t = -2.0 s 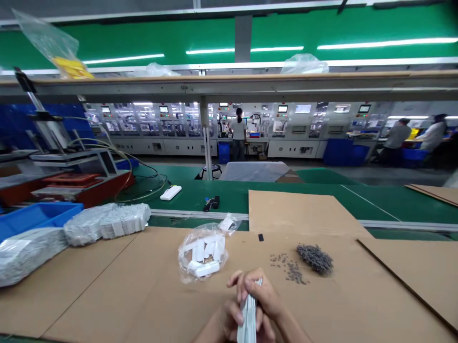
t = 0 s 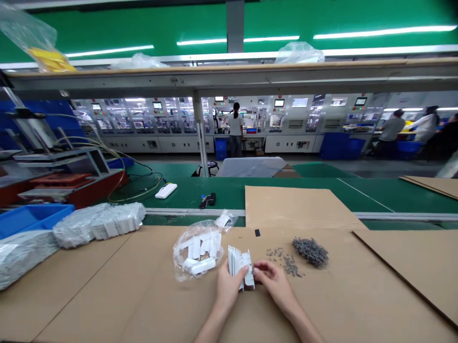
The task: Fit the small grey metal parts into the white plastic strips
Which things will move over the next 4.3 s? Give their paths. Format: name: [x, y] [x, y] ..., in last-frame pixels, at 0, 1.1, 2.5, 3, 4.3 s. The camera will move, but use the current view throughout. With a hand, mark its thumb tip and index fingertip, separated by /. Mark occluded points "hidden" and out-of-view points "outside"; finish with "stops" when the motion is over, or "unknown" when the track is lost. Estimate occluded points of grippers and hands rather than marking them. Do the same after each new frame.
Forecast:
white plastic strip: [248, 270] [247, 271] [242, 285] stops
left hand: [246, 266]/[242, 255] [246, 267]/[241, 255] [242, 262]/[237, 261] [242, 264]/[237, 264] [252, 270]/[247, 267]
right hand: [256, 270]/[254, 268] [256, 272]/[257, 278] [276, 261]/[275, 261] [278, 267]/[277, 266] [258, 271]/[256, 273]

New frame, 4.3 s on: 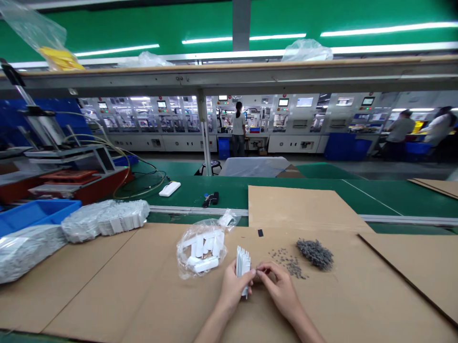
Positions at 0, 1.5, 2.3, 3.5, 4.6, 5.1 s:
stack of white plastic strips: [243, 267] [240, 264] [241, 264] [232, 259] [247, 271] [243, 266]
left hand: [256, 269]/[250, 267] [249, 265]/[243, 252] [250, 268]/[246, 256] [242, 262]/[238, 258] [255, 268]/[254, 270] [251, 266]/[248, 257]
right hand: [262, 271]/[259, 273] [258, 274]/[257, 278] [257, 274]/[258, 280] [283, 264]/[284, 262] [263, 271]/[259, 274] [259, 272]/[258, 273]

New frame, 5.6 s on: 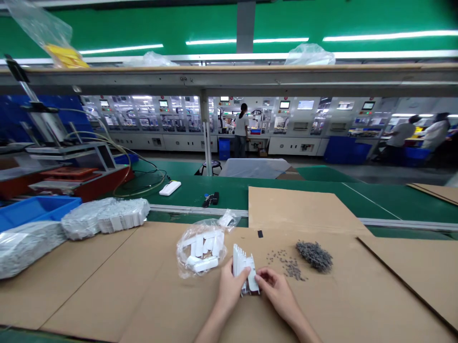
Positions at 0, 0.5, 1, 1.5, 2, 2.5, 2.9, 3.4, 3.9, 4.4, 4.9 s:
stack of white plastic strips: [242, 265] [244, 267] [242, 266] [232, 258] [233, 260] [233, 260] [234, 259] [234, 260] [245, 273] [243, 270] [243, 269]
left hand: [248, 267]/[245, 258] [251, 270]/[249, 260] [249, 268]/[246, 259] [241, 262]/[238, 263] [245, 261]/[241, 262] [245, 262]/[241, 263] [246, 263]/[242, 262] [246, 263]/[242, 264] [256, 273]/[254, 272] [255, 273]/[249, 269] [249, 268]/[247, 262]
right hand: [258, 275]/[256, 277] [260, 276]/[260, 281] [259, 278]/[258, 283] [273, 265]/[272, 264] [283, 259]/[281, 261] [280, 261]/[277, 259] [280, 263]/[276, 262] [277, 267]/[274, 266] [263, 270]/[259, 270] [260, 275]/[257, 275] [260, 274]/[257, 275]

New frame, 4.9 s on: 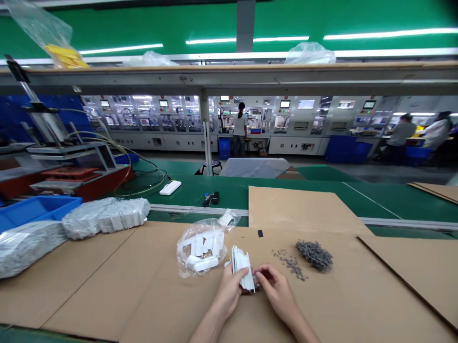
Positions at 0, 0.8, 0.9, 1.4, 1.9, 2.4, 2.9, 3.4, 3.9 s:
stack of white plastic strips: [243, 268] [246, 268] [245, 266] [243, 265] [245, 267] [228, 256] [244, 266] stops
left hand: [249, 267]/[247, 261] [255, 271]/[252, 265] [254, 269]/[250, 264] [252, 267]/[248, 263] [254, 269]/[251, 265] [239, 259]/[236, 260] [251, 267]/[249, 264] stops
right hand: [260, 273]/[257, 274] [261, 270]/[261, 269] [262, 269]/[260, 266] [259, 272]/[257, 280] [260, 274]/[260, 280] [273, 281]/[273, 280] [265, 274]/[262, 275] [259, 276]/[256, 276] [262, 271]/[263, 269]

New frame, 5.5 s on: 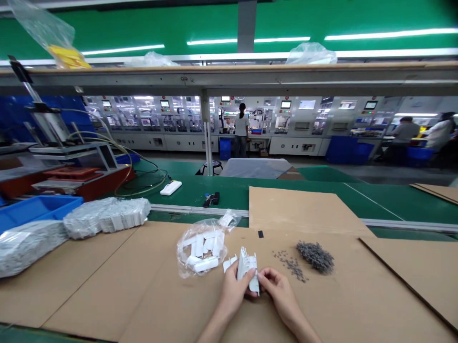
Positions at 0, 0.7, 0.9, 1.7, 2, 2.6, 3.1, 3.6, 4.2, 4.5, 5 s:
stack of white plastic strips: [246, 267] [236, 261] [231, 258] [245, 267] [247, 267] [245, 265] [246, 266] [247, 268] [246, 266] [245, 266] [241, 263]
left hand: [253, 268]/[252, 267] [247, 267]/[244, 268] [239, 260]/[238, 265] [252, 268]/[253, 263] [253, 268]/[254, 265] [251, 267]/[252, 264] [252, 268]/[252, 265] [251, 269]/[251, 262] [251, 267]/[251, 264] [251, 268]/[252, 264] [249, 269]/[247, 269]
right hand: [260, 275]/[260, 281] [271, 271]/[271, 274] [268, 287]/[267, 286] [261, 272]/[260, 281] [258, 275]/[257, 282] [260, 274]/[257, 281] [259, 276]/[257, 282] [258, 276]/[256, 281] [260, 276]/[257, 276] [259, 275]/[259, 281] [269, 266]/[269, 270]

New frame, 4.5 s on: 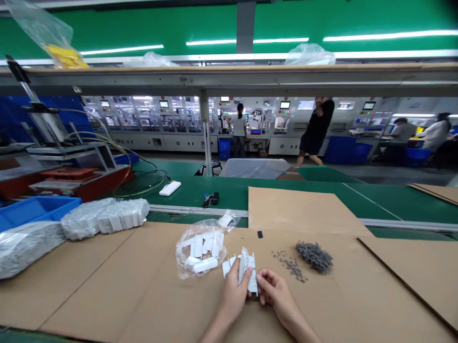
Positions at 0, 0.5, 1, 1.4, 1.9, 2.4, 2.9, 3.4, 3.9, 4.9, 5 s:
stack of white plastic strips: [245, 267] [240, 264] [230, 257] [243, 264] [238, 262] [238, 262] [238, 262] [244, 266] stops
left hand: [251, 268]/[251, 264] [249, 269]/[247, 269] [238, 259]/[238, 264] [251, 267]/[249, 271] [247, 264]/[245, 270] [247, 265]/[244, 270] [248, 264]/[245, 271] [254, 268]/[252, 275] [251, 266]/[252, 271] [254, 270]/[255, 276] [254, 272]/[256, 277]
right hand: [259, 275]/[258, 281] [269, 266]/[268, 271] [274, 257]/[273, 258] [267, 265]/[266, 267] [273, 266]/[272, 261] [275, 269]/[272, 261] [276, 266]/[275, 261] [258, 278]/[255, 273] [260, 274]/[257, 276] [260, 271]/[260, 268] [261, 272]/[261, 268]

